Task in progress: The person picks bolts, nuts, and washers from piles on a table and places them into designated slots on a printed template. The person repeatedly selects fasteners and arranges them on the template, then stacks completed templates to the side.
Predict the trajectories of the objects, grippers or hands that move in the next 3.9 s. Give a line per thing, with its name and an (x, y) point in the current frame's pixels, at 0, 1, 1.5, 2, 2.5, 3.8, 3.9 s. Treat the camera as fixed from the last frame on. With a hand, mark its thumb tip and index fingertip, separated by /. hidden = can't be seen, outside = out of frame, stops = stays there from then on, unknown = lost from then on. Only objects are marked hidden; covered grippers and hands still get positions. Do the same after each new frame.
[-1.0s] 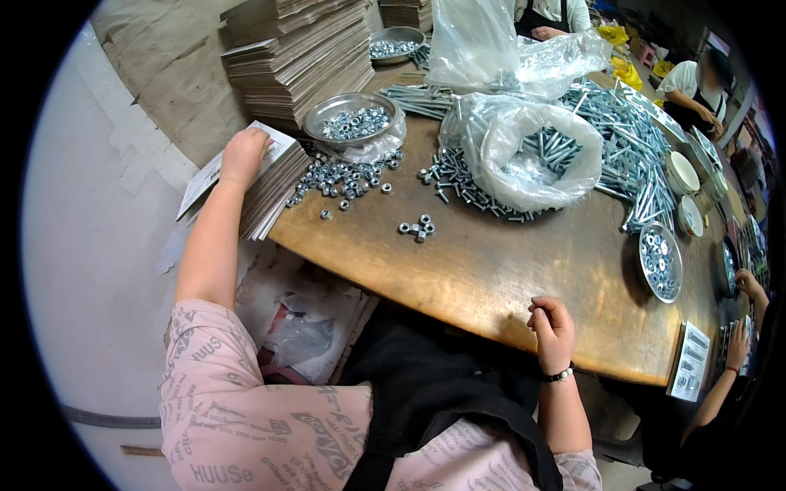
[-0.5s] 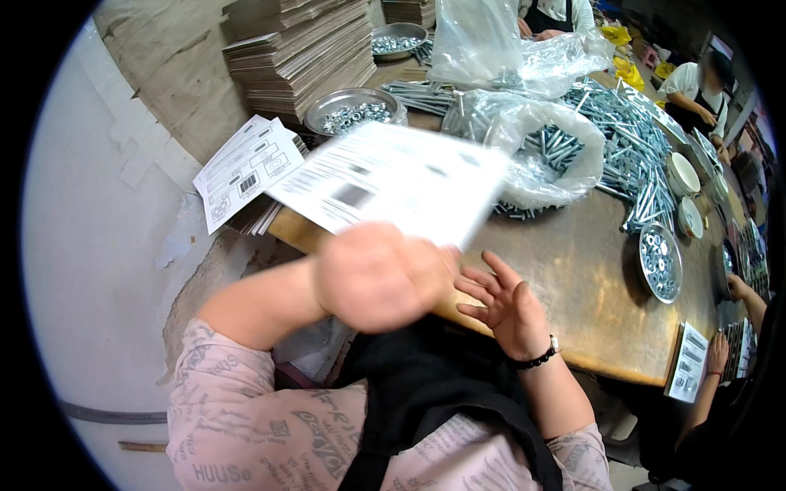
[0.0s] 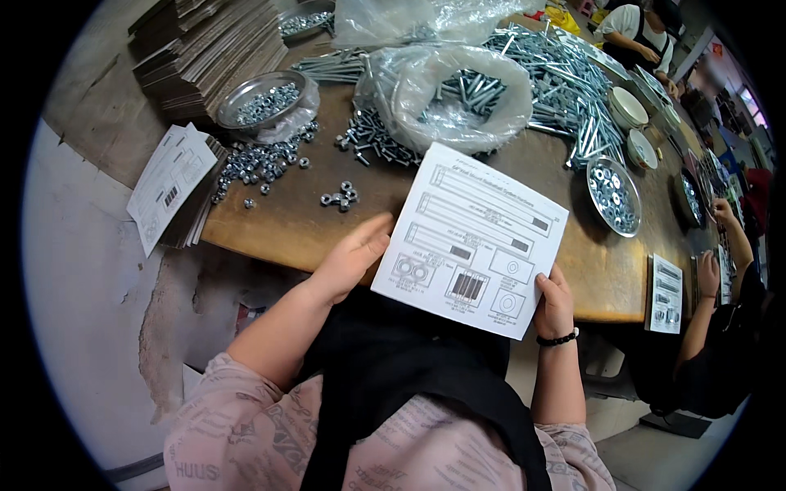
white printed template sheet: (472, 241) (475, 248) (552, 271) (556, 269) (554, 269) stops
white printed template sheet: hidden (462, 250) (445, 251) (444, 251) (443, 244) (440, 238) (440, 238)
left hand: (386, 234)/(395, 225) (408, 243)/(399, 216) (397, 282)/(405, 241) (403, 307)/(417, 260) (400, 283)/(405, 244) (344, 215)/(346, 200) (343, 215)/(344, 200)
right hand: (539, 275)/(531, 254) (532, 284)/(547, 256) (592, 296)/(605, 270) (549, 330)/(552, 289) (549, 327)/(552, 290) (363, 206)/(367, 200) (362, 208)/(364, 200)

